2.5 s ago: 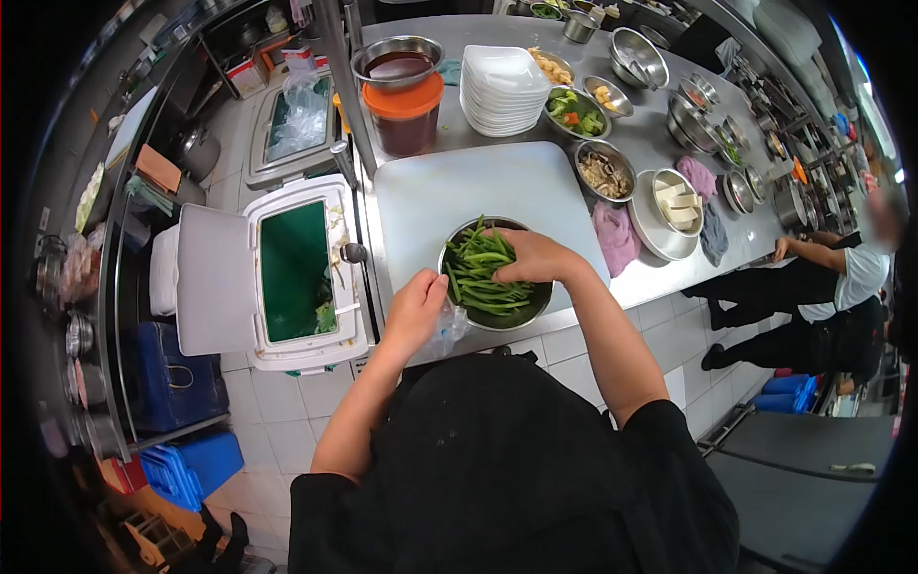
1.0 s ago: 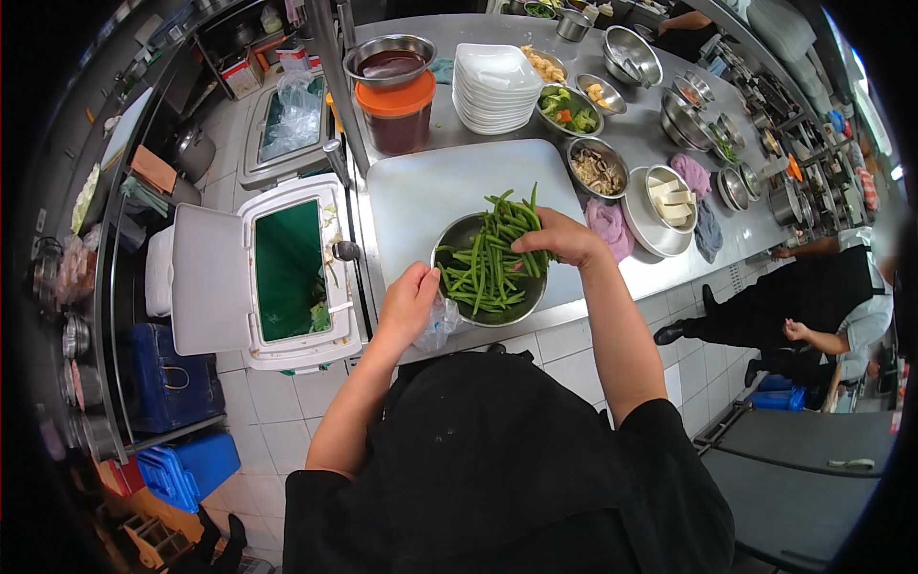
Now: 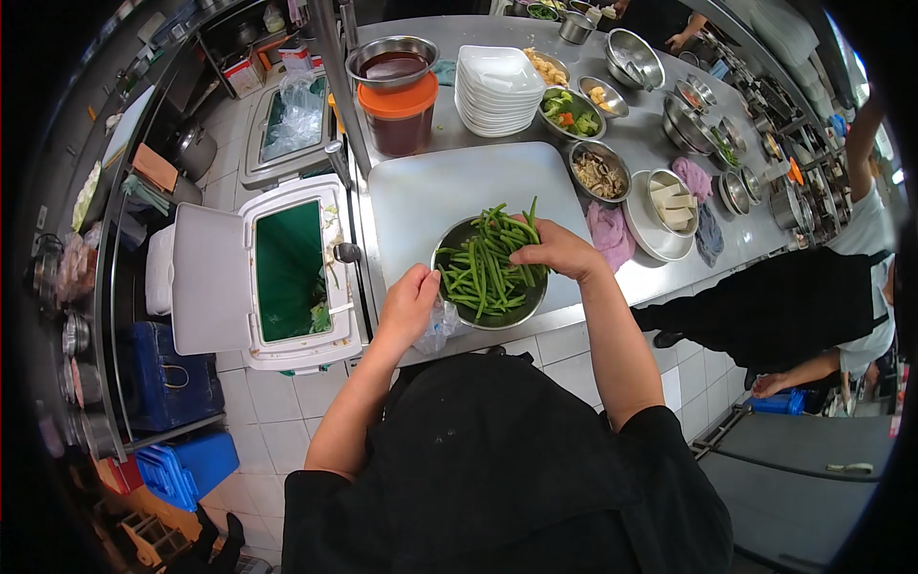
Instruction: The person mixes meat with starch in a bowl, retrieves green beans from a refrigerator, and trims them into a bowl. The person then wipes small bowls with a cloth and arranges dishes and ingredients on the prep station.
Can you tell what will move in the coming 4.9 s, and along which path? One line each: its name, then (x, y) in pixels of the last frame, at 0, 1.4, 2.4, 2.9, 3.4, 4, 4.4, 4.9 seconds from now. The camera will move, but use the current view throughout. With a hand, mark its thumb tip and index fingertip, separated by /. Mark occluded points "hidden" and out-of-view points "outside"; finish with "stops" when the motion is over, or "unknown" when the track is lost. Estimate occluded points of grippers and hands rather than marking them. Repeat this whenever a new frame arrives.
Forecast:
clear plastic bag: (439, 326) (432, 324) (427, 311) (267, 236) (263, 135) (292, 127) (290, 124) hidden
left hand: (435, 269)/(429, 284) (430, 268)/(425, 284) (420, 269)/(416, 268) (250, 240)/(251, 230) (253, 157)/(254, 153) (305, 133)/(303, 136) (309, 133)/(308, 134) (245, 180)/(247, 177)
right hand: (516, 257)/(498, 228) (544, 261)/(537, 255) (536, 264)/(539, 263) (541, 253)/(531, 262) (544, 248)/(530, 252) (545, 244)/(531, 248) (546, 247)/(533, 254) (545, 265)/(544, 255)

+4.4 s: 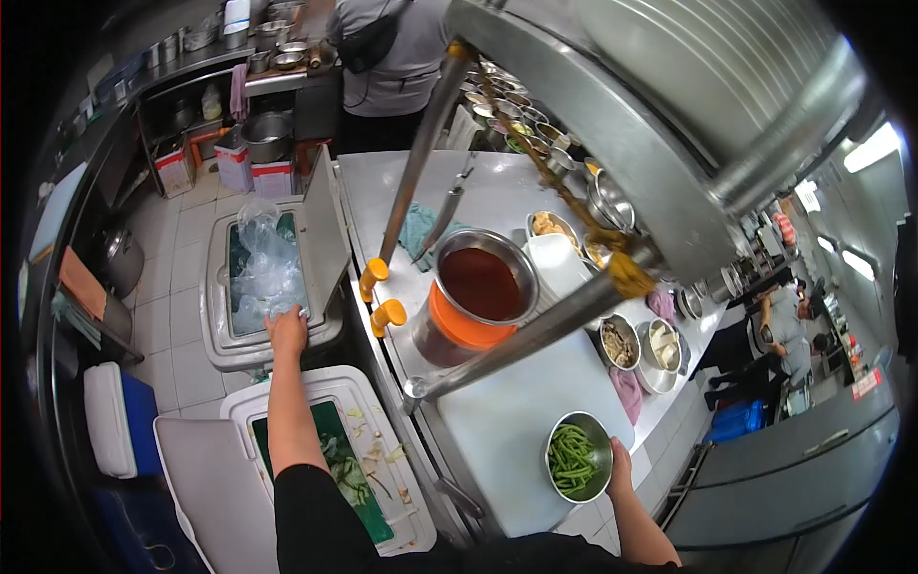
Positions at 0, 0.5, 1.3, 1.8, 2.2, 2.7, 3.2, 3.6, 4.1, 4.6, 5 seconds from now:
steel bowl of green beans: (578, 456) (569, 456) (618, 463) (689, 432) (707, 397) (715, 390) (734, 357) (764, 303) (778, 235) (759, 201) (760, 206)
left hand: (305, 310)/(299, 309) (251, 395)/(247, 384) (602, 520)/(597, 514) (628, 487)/(618, 486) (684, 417)/(677, 414) (698, 389)/(694, 390) (688, 402)/(683, 404) (630, 423)/(623, 429) (645, 402)/(637, 401) (661, 391)/(655, 396) (655, 411)/(652, 418)
right hand: (616, 435)/(602, 440) (613, 446)/(608, 438) (636, 488)/(642, 476) (695, 457)/(701, 448) (710, 423)/(715, 416) (717, 412)/(722, 409) (736, 375)/(739, 372) (763, 320)/(766, 318) (777, 241)/(779, 242) (761, 208)/(765, 205) (742, 248)/(741, 244)

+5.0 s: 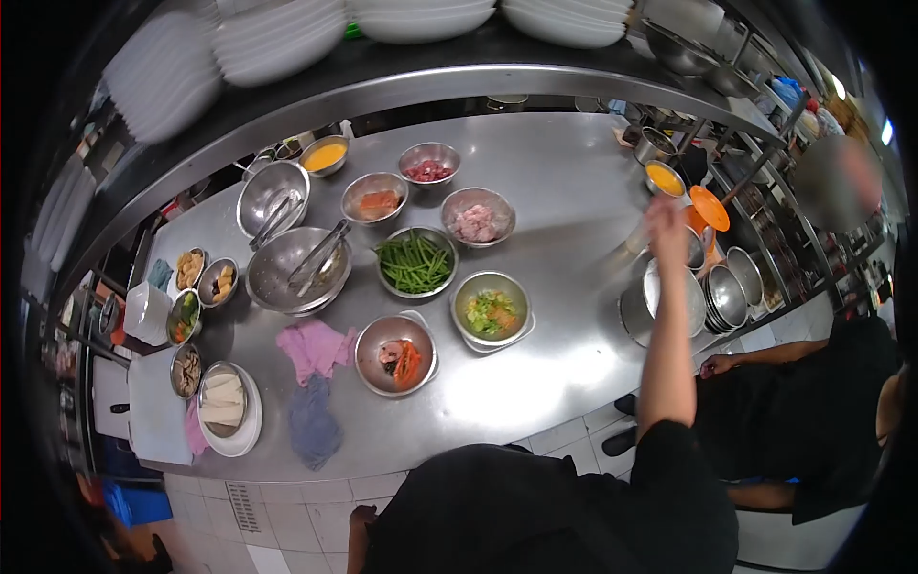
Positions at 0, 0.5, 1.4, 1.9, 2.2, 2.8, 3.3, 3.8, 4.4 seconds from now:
steel bowl of carrot strips and aromatics: (394, 354) (394, 354) (405, 338) (399, 351) stops
steel bowl of pale raw meat: (478, 217) (478, 217) (453, 196) (443, 186) stops
steel bowl of green beans: (416, 263) (416, 263) (416, 263) (405, 246) (383, 219) stops
pink cloth: (314, 347) (314, 347) (314, 347) (314, 347) (314, 347) (307, 343) (294, 362) (291, 355) (301, 358)
left hand: (381, 500)/(379, 506) (338, 446)/(342, 455) (385, 360)/(384, 349) (345, 405)/(350, 400) (320, 452)/(331, 448) (346, 522)/(352, 530) (363, 557)/(363, 556) (244, 532)/(250, 535) (146, 425)/(138, 420)
right hand: (657, 203)/(660, 194) (510, 320)/(514, 323) (469, 203)/(470, 207) (431, 237)/(434, 237) (423, 209)/(425, 210) (287, 366)/(279, 342) (285, 362)/(281, 364) (280, 359)/(282, 357) (158, 313)/(159, 305)

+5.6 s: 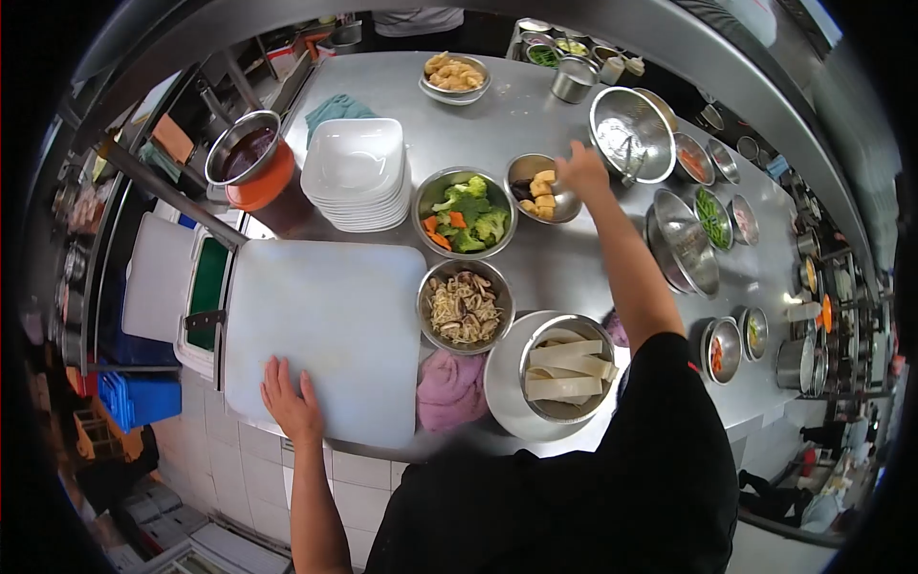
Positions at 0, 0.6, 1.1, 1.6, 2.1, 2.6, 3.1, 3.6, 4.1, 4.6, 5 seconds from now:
steel bowl of yellow cubes and dark pieces: (542, 189) (524, 125) stops
steel bowl of broccoli and carrots: (465, 212) (458, 211) (456, 136) stops
left hand: (302, 372)/(283, 357) (303, 375)/(283, 361) (302, 376)/(282, 363) (301, 383)/(280, 369) (297, 383)/(275, 370) stops
right hand: (555, 154)/(571, 138) (496, 201)/(497, 200) (460, 167)/(465, 161) (396, 141)/(402, 139) (317, 134)/(329, 111) (302, 180)/(313, 171) (313, 142)/(311, 135) (337, 131)/(336, 117) (332, 132)/(332, 119) (351, 100)/(349, 96) (324, 129)/(318, 117)

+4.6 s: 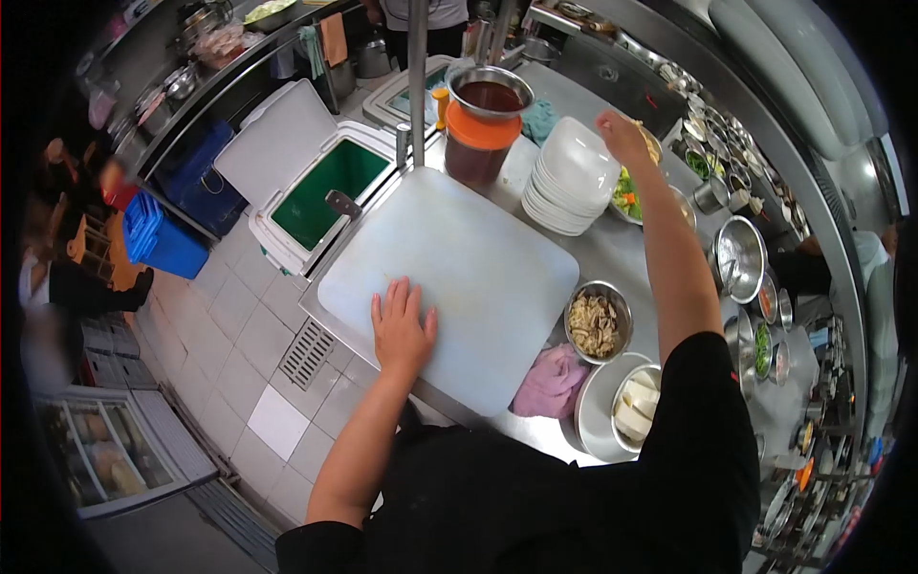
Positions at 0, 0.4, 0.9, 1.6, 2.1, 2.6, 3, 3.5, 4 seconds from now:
small white square bowl: (581, 158) (581, 158) (581, 158) (581, 158) (585, 172) (591, 170) (527, 255) (465, 313) (467, 319)
small white square bowl: hidden hidden hidden hidden hidden (581, 178) (519, 259) (462, 312) (461, 315)
left hand: (430, 310)/(416, 287) (430, 308)/(415, 286) (428, 309)/(414, 286) (432, 309)/(418, 286) (508, 234)/(489, 224) (562, 169)/(545, 161) (481, 236)/(480, 228) (424, 293)/(422, 289) (427, 296)/(427, 294)
right hand: (602, 124)/(600, 119) (564, 127)/(560, 114) (565, 126)/(562, 114) (581, 124)/(587, 122) (610, 153)/(621, 151) (630, 154)/(632, 151) (580, 239)/(586, 236) (506, 304)/(518, 296) unknown

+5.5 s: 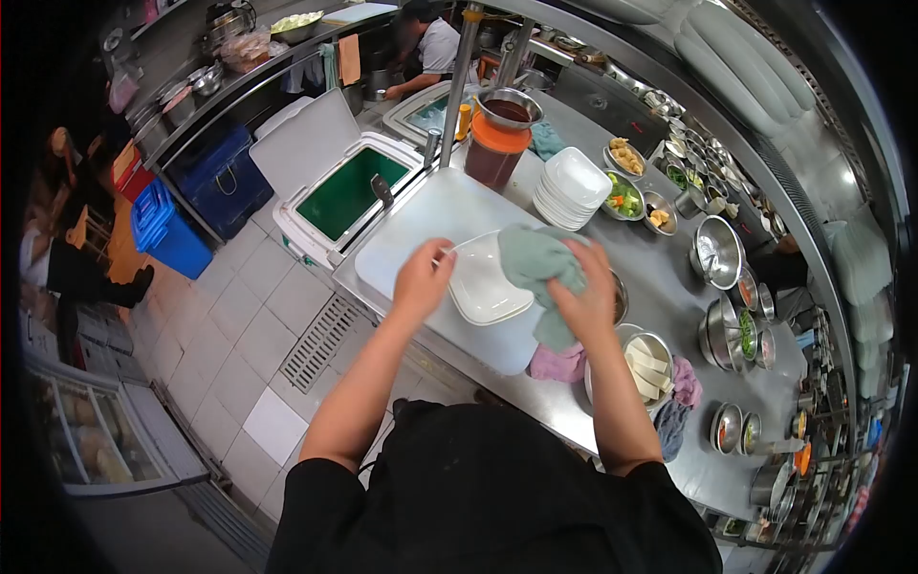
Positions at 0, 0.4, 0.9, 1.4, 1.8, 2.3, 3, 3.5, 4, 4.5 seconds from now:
small white square bowl: (488, 273) (488, 274) (486, 248) (451, 202) stops
small white square bowl: (492, 291) (492, 291) (492, 291) (492, 291) (489, 282) (491, 281) (495, 275) (493, 274) (498, 278) (549, 285)
pale green cloth: (542, 273) (498, 269) (558, 356) (487, 270) (494, 281) (501, 274) (824, 165) hidden hidden hidden
left hand: (462, 263)/(460, 255) (452, 254)/(450, 250) (449, 226)/(444, 221) (415, 205)/(409, 203) (457, 247)/(451, 254) (460, 248)/(452, 256) (466, 249)/(454, 252) (462, 255)/(454, 248) (462, 263)/(459, 257) (492, 267)/(496, 265)
right hand: (545, 282)/(556, 244) (477, 300)/(474, 273) (577, 357)/(542, 335) (465, 285)/(476, 257) (470, 286)/(477, 263) (477, 278)/(483, 256) (843, 218)/(868, 135) unknown

